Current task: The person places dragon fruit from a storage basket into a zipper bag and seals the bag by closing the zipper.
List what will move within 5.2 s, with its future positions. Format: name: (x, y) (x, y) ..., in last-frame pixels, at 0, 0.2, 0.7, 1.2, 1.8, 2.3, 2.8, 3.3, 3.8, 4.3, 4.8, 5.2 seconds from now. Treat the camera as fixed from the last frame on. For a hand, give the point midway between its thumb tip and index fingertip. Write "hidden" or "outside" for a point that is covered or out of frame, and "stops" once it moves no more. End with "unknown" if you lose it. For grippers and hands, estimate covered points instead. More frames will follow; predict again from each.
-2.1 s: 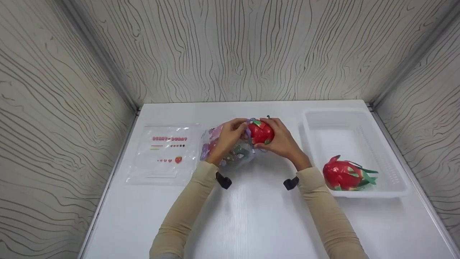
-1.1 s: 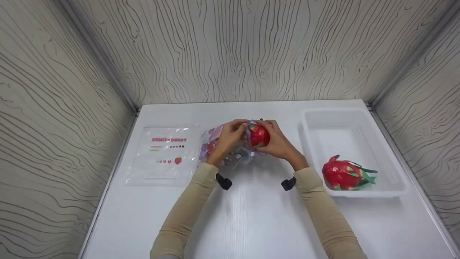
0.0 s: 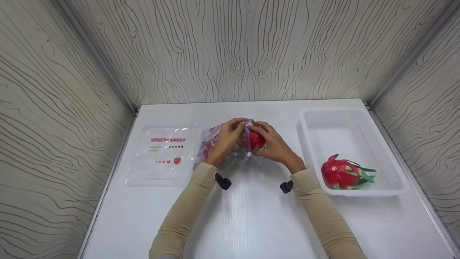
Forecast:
red dragon fruit: (256, 138) (256, 138) (254, 135) (252, 134) (249, 134) (247, 135) (246, 135) (244, 134) (242, 139) stops
red dragon fruit with long green tips: (218, 151) (218, 151) (218, 151) (218, 151) (218, 151) (218, 151) (218, 151) (216, 151) (218, 155) (218, 155) (219, 158) (220, 160)
left hand: (252, 128) (253, 129) (254, 130) (258, 131) (258, 132) (258, 131) (256, 130) (248, 124) (244, 125) (243, 126) (242, 126) (236, 123)
right hand: (256, 147) (256, 145) (255, 141) (254, 137) (251, 138) (252, 136) (254, 139) (257, 138) (265, 133) (260, 137) (261, 139) (262, 135)

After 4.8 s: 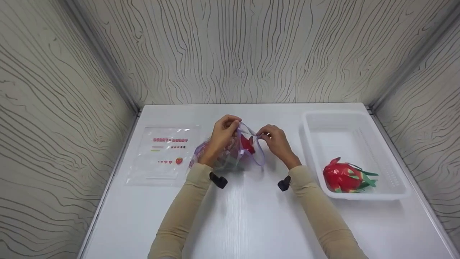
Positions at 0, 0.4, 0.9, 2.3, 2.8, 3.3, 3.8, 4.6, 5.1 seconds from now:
clear zipper bag with purple seal: (231, 149) (231, 149) (235, 145) (258, 137) (260, 135) (257, 133) (257, 139) stops
red dragon fruit: (244, 143) (242, 142) (243, 138) (263, 131) (266, 131) (268, 132) (271, 140) stops
red dragon fruit with long green tips: (222, 158) (224, 160) (228, 156) (251, 153) (251, 150) (244, 145) (242, 151) stops
left hand: (245, 128) (239, 125) (235, 121) (248, 146) (249, 146) (236, 135) (228, 129) stops
right hand: (264, 141) (265, 137) (269, 130) (292, 114) (295, 114) (297, 114) (301, 116) stops

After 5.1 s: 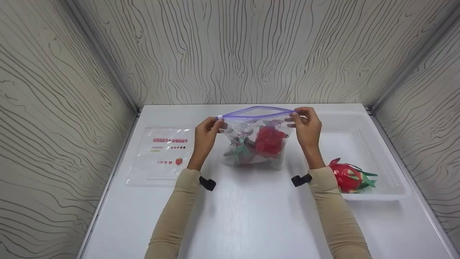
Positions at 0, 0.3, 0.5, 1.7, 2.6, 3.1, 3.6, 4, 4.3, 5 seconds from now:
right hand: (299, 118) (298, 117) (297, 115) (253, 109) (232, 122) (232, 123) (233, 123) (233, 122) (234, 122) (237, 124)

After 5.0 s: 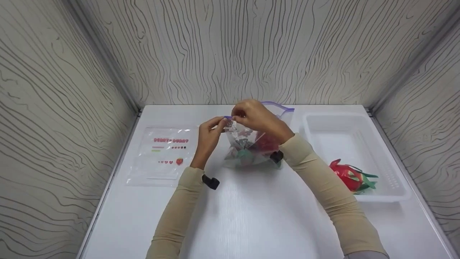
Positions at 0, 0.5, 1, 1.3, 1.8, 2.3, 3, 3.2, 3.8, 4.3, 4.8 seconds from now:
right hand: (238, 124) (243, 125) (245, 126) (247, 126) (248, 126) (249, 127) (253, 129) stops

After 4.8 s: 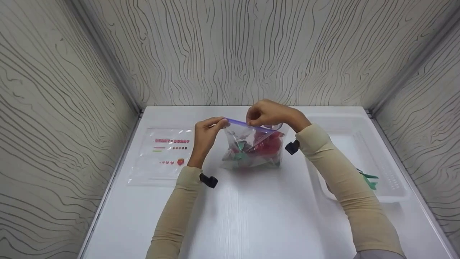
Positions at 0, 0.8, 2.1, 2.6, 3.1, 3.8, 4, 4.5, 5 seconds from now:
left hand: (232, 126) (229, 126) (229, 128) (228, 128) (223, 126) (216, 127) stops
right hand: (254, 131) (265, 131) (271, 131) (271, 132) (278, 132) (289, 131) (291, 131) (290, 129) (285, 131)

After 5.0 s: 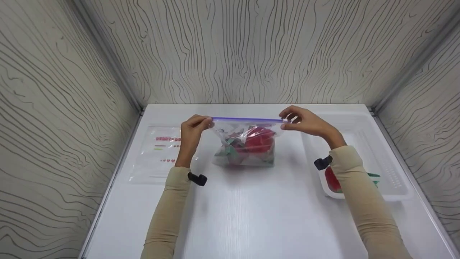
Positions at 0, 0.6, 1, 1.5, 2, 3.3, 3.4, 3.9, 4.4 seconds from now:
clear zipper bag with purple seal: (247, 141) (247, 141) (247, 141) (246, 141) (247, 141) (247, 140) (247, 140) (248, 134) (247, 132)
red dragon fruit: (259, 140) (259, 140) (260, 141) (261, 141) (261, 140) (257, 138) (257, 137) (260, 130) (260, 126)
red dragon fruit with long green tips: (233, 150) (233, 150) (233, 149) (233, 149) (233, 149) (234, 148) (235, 147) (239, 139) (240, 137)
left hand: (217, 125) (217, 125) (217, 125) (225, 143) (233, 152) (231, 149) (231, 148) (234, 144) (235, 141)
right hand: (286, 129) (272, 147) (270, 151) (270, 150) (270, 149) (270, 149) (271, 149) (274, 142) (273, 137)

